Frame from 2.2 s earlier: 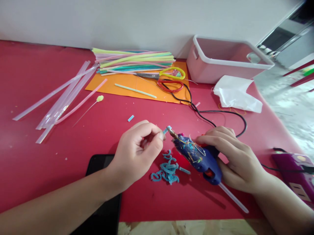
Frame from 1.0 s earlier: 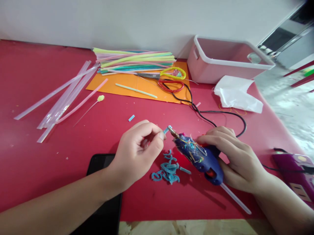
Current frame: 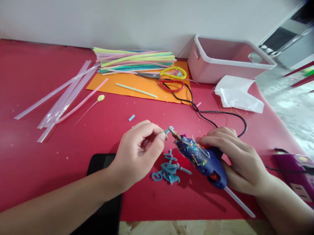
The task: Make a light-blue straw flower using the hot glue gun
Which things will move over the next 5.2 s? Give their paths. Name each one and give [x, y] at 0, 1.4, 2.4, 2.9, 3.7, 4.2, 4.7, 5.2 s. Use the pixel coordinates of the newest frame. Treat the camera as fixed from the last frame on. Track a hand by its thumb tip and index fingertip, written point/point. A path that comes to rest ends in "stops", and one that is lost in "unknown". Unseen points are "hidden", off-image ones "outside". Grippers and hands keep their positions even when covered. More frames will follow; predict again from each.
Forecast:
dark blue hot glue gun: [203, 160] [201, 161] [202, 160] [202, 160] [204, 163] [197, 138] stops
short light-blue straw piece: [168, 130] [168, 128] [169, 129] [169, 129] [167, 128] [178, 140] [194, 172] [195, 166]
left hand: [162, 135]/[163, 144] [160, 133]/[161, 145] [161, 135]/[161, 145] [161, 135]/[162, 145] [161, 134]/[161, 144] [172, 144]/[164, 155] [187, 169]/[183, 186] [188, 171]/[192, 165]
right hand: [213, 155]/[198, 146] [216, 155]/[197, 146] [215, 156]/[198, 146] [217, 157]/[198, 147] [214, 158]/[200, 147] [217, 140]/[201, 128] [198, 181]/[195, 170] [200, 167]/[199, 169]

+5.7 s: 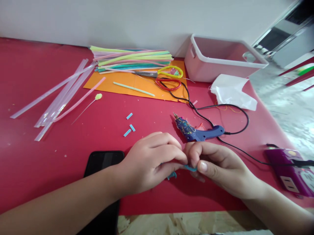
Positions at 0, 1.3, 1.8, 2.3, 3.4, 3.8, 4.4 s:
short light-blue straw piece: [190, 168] [190, 177] [193, 171] [193, 177] [155, 162] stops
short light-blue straw piece: [130, 116] [130, 116] [130, 116] [130, 116] [130, 116] [130, 115] [171, 134]
left hand: [183, 164]/[186, 165] [194, 190]/[181, 184] [192, 171]/[181, 174] [192, 179]/[185, 181] [145, 139]/[157, 138] [131, 117]/[127, 111] [169, 132]/[162, 134]
right hand: [198, 165]/[196, 170] [193, 175]/[189, 172] [195, 175]/[192, 172] [193, 174]/[192, 180] [231, 136]/[220, 133] [223, 133]/[215, 132] [211, 140]/[204, 141]

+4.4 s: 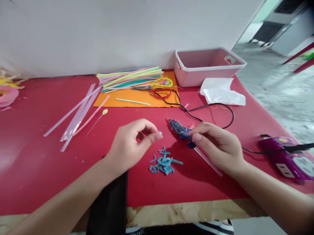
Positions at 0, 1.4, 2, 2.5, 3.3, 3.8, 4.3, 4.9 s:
dark blue hot glue gun: [185, 133] [185, 133] [185, 133] [185, 133] [185, 133] [185, 133] [184, 135] [197, 153]
short light-blue straw piece: [160, 134] hidden [171, 156] [169, 153] [170, 147] [167, 140] [155, 129] [155, 129]
left hand: [158, 133]/[154, 135] [171, 155]/[157, 151] [170, 162]/[155, 153] [168, 160]/[157, 152] [166, 150]/[159, 155] [165, 143]/[155, 145] [155, 132]/[143, 134] [153, 134]/[139, 139]
right hand: [192, 136]/[188, 137] [174, 150]/[175, 150] [175, 156]/[173, 155] [175, 154]/[173, 155] [175, 150]/[174, 149] [188, 135]/[183, 132] [198, 136]/[185, 130] [190, 152]/[185, 143]

